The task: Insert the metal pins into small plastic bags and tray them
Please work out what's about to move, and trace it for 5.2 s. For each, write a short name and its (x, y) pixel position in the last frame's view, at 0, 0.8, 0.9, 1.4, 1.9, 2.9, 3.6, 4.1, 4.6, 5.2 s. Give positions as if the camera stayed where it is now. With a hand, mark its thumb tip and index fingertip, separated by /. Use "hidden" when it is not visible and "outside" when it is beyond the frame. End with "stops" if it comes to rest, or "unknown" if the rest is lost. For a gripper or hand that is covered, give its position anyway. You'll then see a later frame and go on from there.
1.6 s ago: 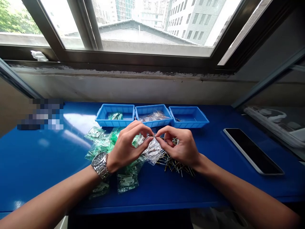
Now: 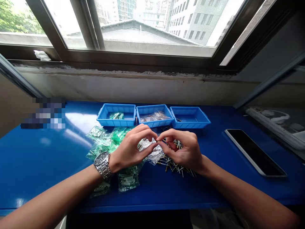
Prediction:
metal pin: (157, 141) (161, 128) (171, 120) hidden hidden hidden hidden hidden hidden hidden
left hand: (157, 143)/(157, 142) (154, 136)/(154, 133) (152, 134)/(154, 133) (152, 135)/(155, 134) (153, 137)/(157, 138) (155, 140)/(156, 137) (156, 142)/(157, 140) (155, 140)/(155, 138) (155, 137)/(154, 135) (155, 140)/(156, 139)
right hand: (159, 143)/(159, 141) (161, 133)/(161, 133) (170, 122)/(171, 125) (176, 123)/(179, 125) (178, 134)/(177, 135) (159, 141)/(158, 140) (159, 142)/(159, 141) (154, 144)/(153, 142) (158, 139)/(158, 139) (160, 139)/(160, 138)

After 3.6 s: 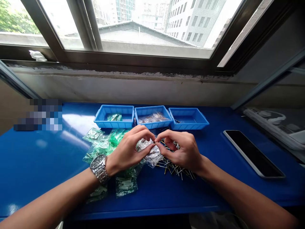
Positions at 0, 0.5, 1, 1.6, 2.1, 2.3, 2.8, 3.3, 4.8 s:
right hand: (157, 144)/(157, 143) (152, 147)/(152, 144) (156, 141)/(156, 141) (158, 141)/(158, 140) (151, 148)/(151, 145) (152, 148)/(152, 145) (157, 143)/(157, 142) (157, 142)/(157, 141) (152, 147)/(151, 145)

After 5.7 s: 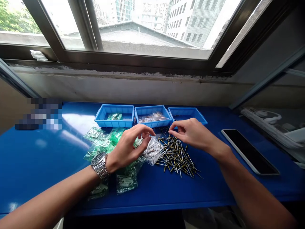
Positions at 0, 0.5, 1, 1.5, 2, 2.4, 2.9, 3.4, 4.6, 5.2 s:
metal pin: hidden hidden (157, 131) (153, 137) (154, 139) (153, 138) (155, 139) (153, 138) stops
left hand: (151, 137)/(155, 136) (152, 138)/(156, 138) (149, 134)/(151, 129) (152, 137)/(152, 136) (153, 141)/(154, 139) (152, 139)/(153, 138) (153, 140)/(153, 139) (152, 139)/(153, 138) (151, 138)/(151, 136) (151, 137)/(152, 135)
right hand: (170, 132)/(171, 134) (166, 135)/(166, 137) (160, 133)/(161, 134) (154, 141)/(154, 139) (156, 141)/(156, 140) (152, 142)/(153, 140) (156, 140)/(156, 138) (153, 142)/(153, 140) (156, 139)/(156, 138) (155, 140)/(155, 138)

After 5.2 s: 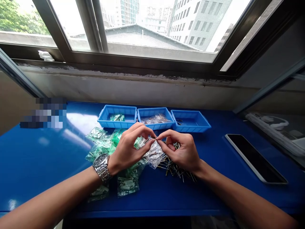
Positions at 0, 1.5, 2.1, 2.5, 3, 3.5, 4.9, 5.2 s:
left hand: (154, 139)/(155, 138) (157, 144)/(158, 143) (156, 141)/(156, 139) (156, 141)/(156, 139) (157, 145)/(159, 144) (156, 142)/(156, 140) (151, 138)/(155, 136) (152, 139)/(156, 138)
right hand: (158, 142)/(158, 141) (159, 145)/(159, 142) (156, 144)/(156, 142) (157, 143)/(157, 141) (160, 144)/(160, 142) (154, 147)/(154, 144) (182, 139)/(181, 140) (182, 142)/(181, 142)

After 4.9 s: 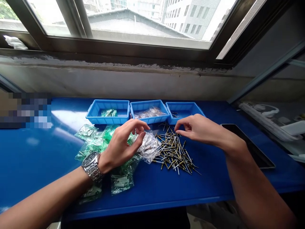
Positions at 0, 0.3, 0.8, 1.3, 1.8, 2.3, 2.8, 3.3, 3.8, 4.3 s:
metal pin: hidden hidden hidden hidden (158, 132) (150, 133) (150, 136) stops
right hand: (177, 132)/(176, 133) (177, 135)/(176, 135) (166, 134)/(165, 133) (165, 137)/(166, 138) (163, 134)/(162, 135) (153, 135)/(155, 135) (152, 138)/(153, 137) (153, 135)/(153, 135) (153, 137)/(154, 137) (149, 141)/(148, 139)

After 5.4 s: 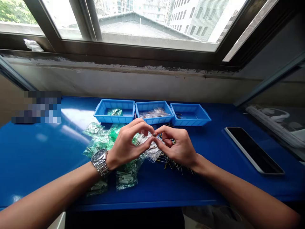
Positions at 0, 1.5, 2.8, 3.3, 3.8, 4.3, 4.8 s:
metal pin: (155, 135) (154, 135) (155, 133) (154, 134) (156, 139) (156, 133) (183, 113)
left hand: (154, 137)/(155, 135) (153, 136)/(154, 134) (154, 135)/(154, 133) (153, 136)/(153, 133) (156, 140)/(157, 139) (154, 134)/(155, 131) (150, 132)/(154, 130)
right hand: (153, 140)/(153, 137) (154, 139)/(153, 137) (157, 136)/(157, 135) (155, 137)/(156, 136) (157, 140)/(158, 138) (157, 136)/(157, 135) (184, 113)/(186, 115)

